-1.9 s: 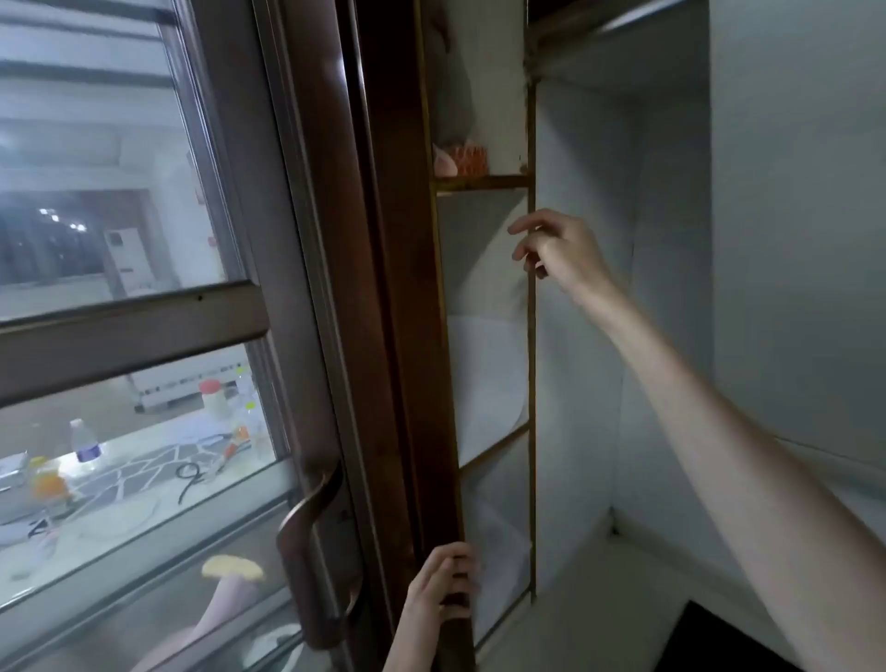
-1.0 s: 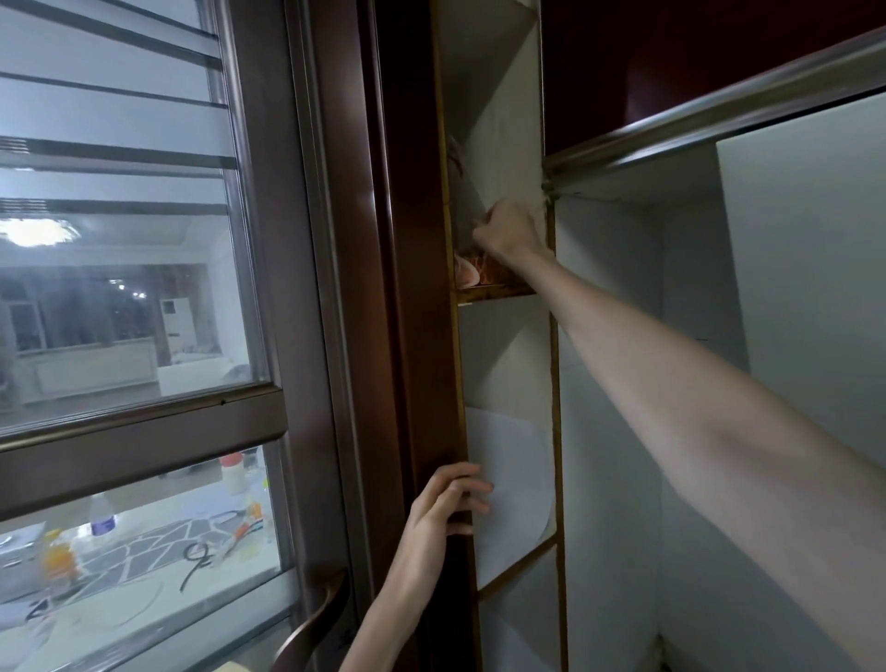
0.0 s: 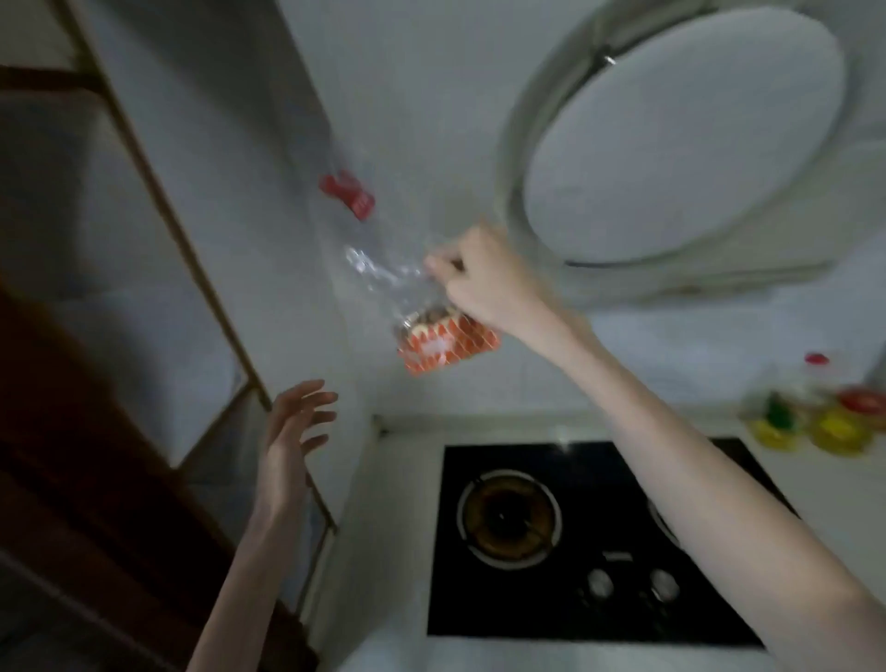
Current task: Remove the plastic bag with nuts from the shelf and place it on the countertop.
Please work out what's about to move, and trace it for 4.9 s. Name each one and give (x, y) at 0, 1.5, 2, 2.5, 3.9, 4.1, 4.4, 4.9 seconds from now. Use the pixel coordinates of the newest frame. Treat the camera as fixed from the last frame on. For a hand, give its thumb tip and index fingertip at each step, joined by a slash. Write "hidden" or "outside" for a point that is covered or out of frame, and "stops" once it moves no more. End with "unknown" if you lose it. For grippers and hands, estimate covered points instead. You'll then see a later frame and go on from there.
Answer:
left hand: (311, 410)/(326, 386) outside unknown

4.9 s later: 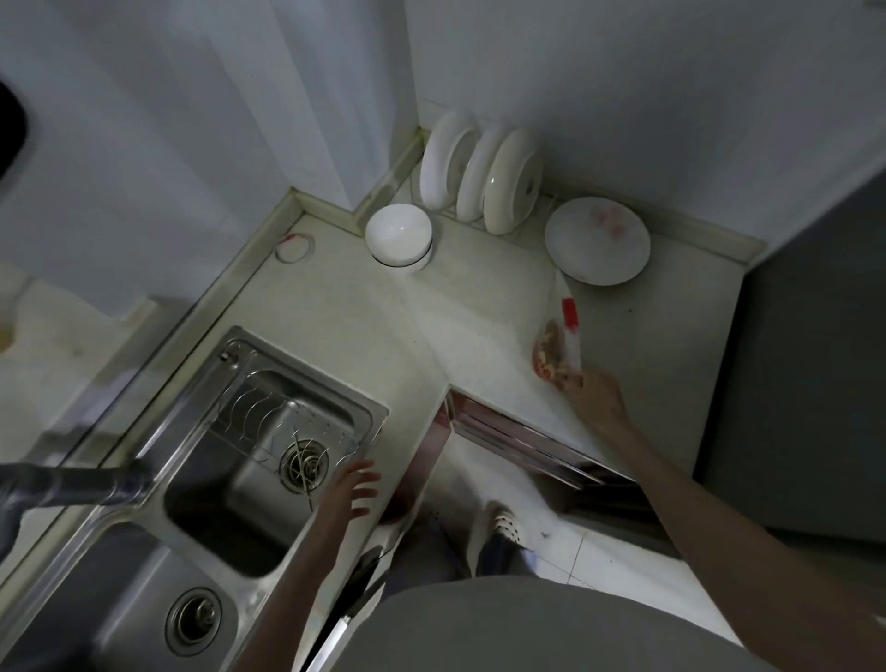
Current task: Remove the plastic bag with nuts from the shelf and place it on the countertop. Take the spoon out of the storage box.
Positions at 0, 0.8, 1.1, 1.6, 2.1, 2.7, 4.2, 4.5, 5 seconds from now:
left hand: (361, 475)/(373, 467) (313, 562)/(326, 548) outside/(329, 664) outside outside outside outside unknown
right hand: (572, 377)/(574, 385) (528, 508)/(523, 511) (477, 488)/(464, 492) (379, 651)/outside outside outside outside outside unknown

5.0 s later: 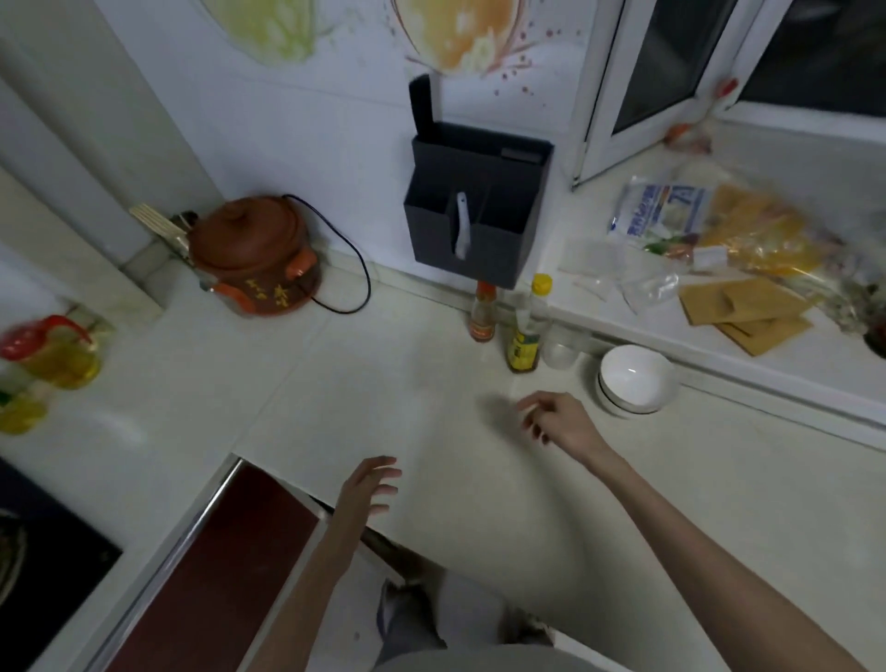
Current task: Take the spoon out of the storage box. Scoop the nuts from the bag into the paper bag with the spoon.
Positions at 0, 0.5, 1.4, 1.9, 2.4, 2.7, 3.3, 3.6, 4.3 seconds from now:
white ceramic spoon with red pattern: (462, 227) (467, 218) (472, 222) (523, 275) (704, 567) outside outside outside (874, 581)
left hand: (380, 472)/(395, 463) (366, 361)/(379, 355) (364, 364)/(378, 358) (418, 399)/(432, 398) (539, 534)/(553, 535) (595, 558)/(610, 558) (729, 386)/(741, 365) (726, 336)/(738, 314) (724, 289)/(730, 282)
right hand: (545, 419)/(517, 414) (459, 220)/(454, 230) (448, 217)/(451, 225) (542, 281)/(520, 293) (714, 638)/(700, 616) outside outside outside outside/(876, 585)

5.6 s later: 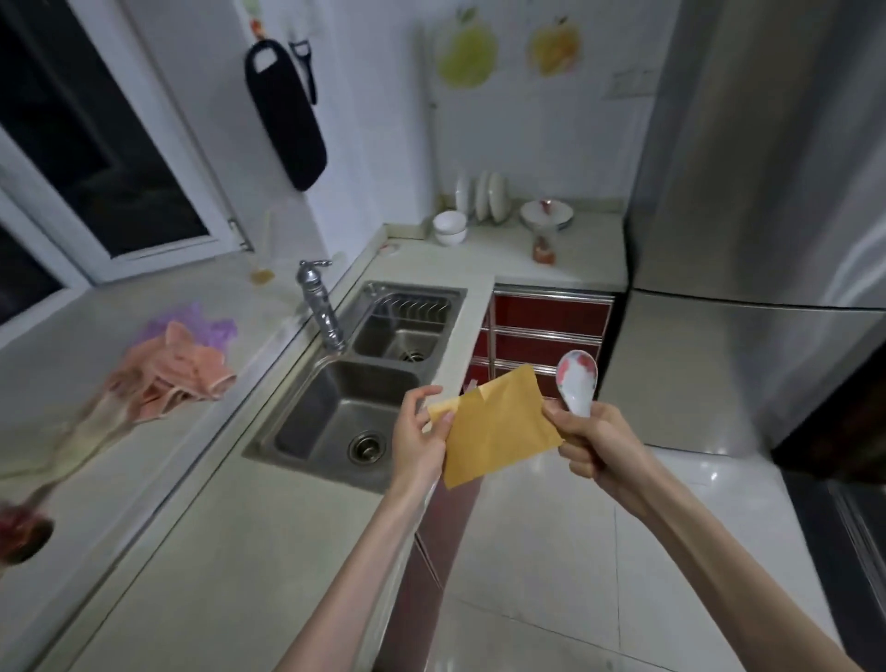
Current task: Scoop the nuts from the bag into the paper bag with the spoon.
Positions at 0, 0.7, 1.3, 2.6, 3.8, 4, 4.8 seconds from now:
white ceramic spoon with red pattern: (577, 384) (631, 277) (588, 225) (567, 172) (527, 170) (527, 164) (536, 161)
small brown paper bag: (496, 425) (566, 316) (546, 261) (555, 204) (525, 190) (534, 191) (530, 180)
left hand: (450, 409)/(443, 389) (553, 307)/(537, 286) (533, 251)/(530, 241) (559, 186)/(557, 192) (519, 180)/(509, 183) (529, 179)/(528, 181) (529, 169)/(532, 156)
right hand: (541, 409)/(558, 420) (608, 290)/(632, 309) (569, 235)/(583, 247) (569, 184)/(578, 180) (530, 175)/(534, 173) stops

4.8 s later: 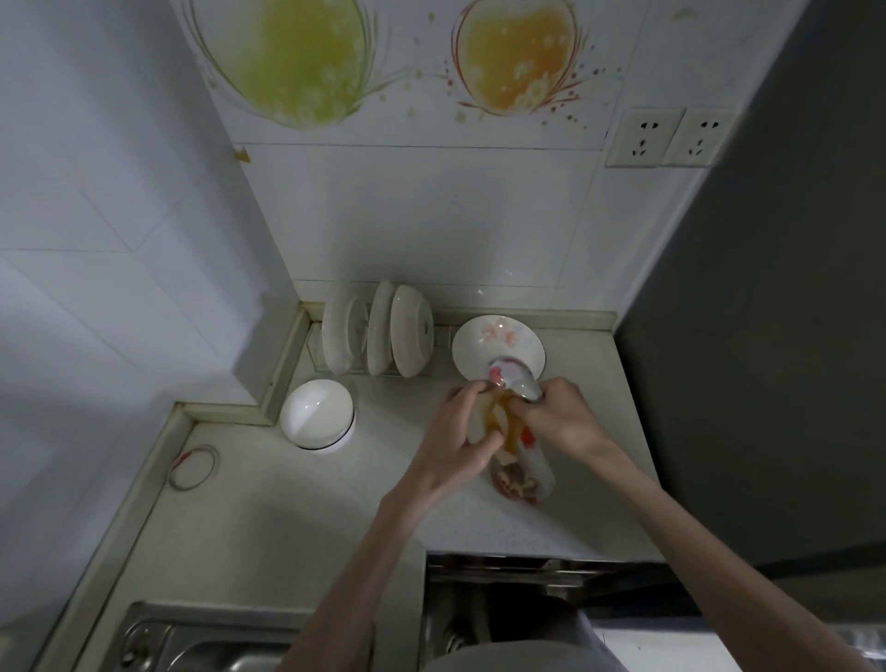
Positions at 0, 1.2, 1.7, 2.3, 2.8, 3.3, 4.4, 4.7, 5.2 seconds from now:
clear plastic bag of nuts with orange and red print: (522, 467) (526, 473) (515, 474) (511, 479) (506, 467) (505, 459) (506, 458) (516, 464) (519, 471)
white ceramic spoon with red pattern: (515, 378) (521, 419) (525, 425) (548, 419) (548, 421) (548, 425) hidden hidden hidden
small brown paper bag: (501, 420) (491, 490) (488, 491) (465, 492) (446, 483) (462, 491) (465, 514) (463, 511) (442, 514)
left hand: (508, 430)/(511, 387) (530, 430)/(516, 444) (514, 431)/(510, 447) (499, 440)/(494, 452) (495, 432)/(481, 442) (499, 425)/(491, 445) (502, 470)/(479, 466) (487, 447)/(472, 473) (469, 493)/(459, 479)
right hand: (510, 402)/(520, 422) (527, 452)/(536, 450) (527, 446)/(532, 455) (548, 443)/(556, 450) (548, 439)/(560, 453) (551, 440)/(561, 432) (531, 433)/(536, 445) (552, 448)/(554, 455) (559, 479)/(559, 465)

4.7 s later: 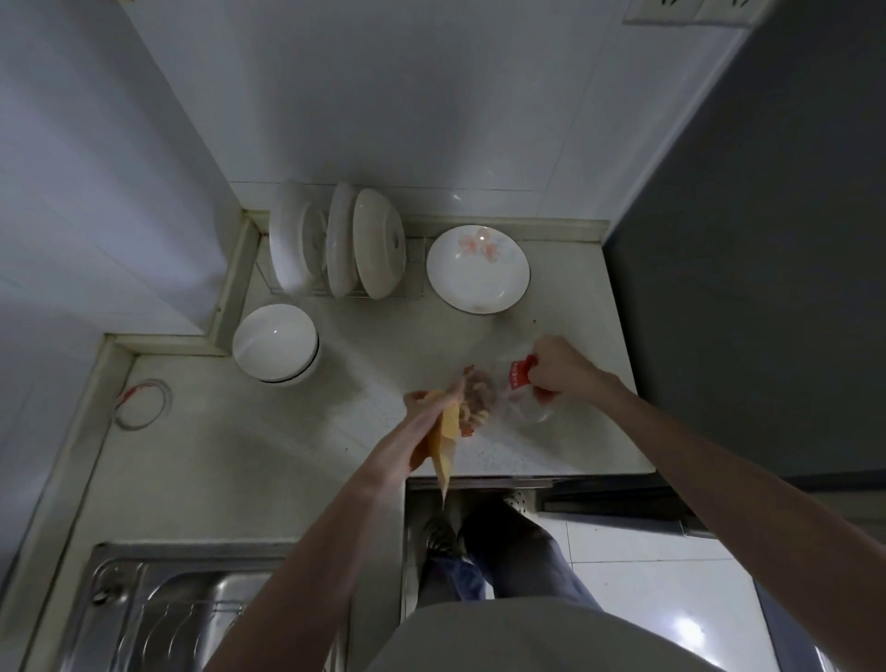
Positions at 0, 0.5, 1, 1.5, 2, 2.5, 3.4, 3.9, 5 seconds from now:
clear plastic bag of nuts with orange and red print: (498, 392) (501, 397) (493, 393) (485, 387) (478, 384) (460, 379) (459, 379) (494, 372) (494, 372)
white ceramic spoon with red pattern: hidden hidden (505, 393) (482, 382) (474, 383) (485, 376) (541, 383) (566, 359) (534, 301)
small brown paper bag: (443, 443) (421, 444) (430, 420) (427, 414) (415, 406) (394, 403) (391, 403) (467, 348) (499, 325)
left hand: (469, 378)/(451, 403) (449, 423)/(438, 408) (445, 382)/(437, 376) (444, 381)/(436, 373) (433, 370)/(422, 358) (412, 371)/(402, 355) (411, 370)/(393, 357) (477, 363)/(473, 326) (526, 338)/(500, 285)
right hand: (539, 376)/(541, 384) (543, 405)/(545, 392) (531, 405)/(531, 391) (506, 375)/(531, 365) (526, 373)/(504, 375) (519, 388)/(510, 387) (561, 390)/(562, 395) (591, 363)/(582, 371) (591, 279)/(603, 302)

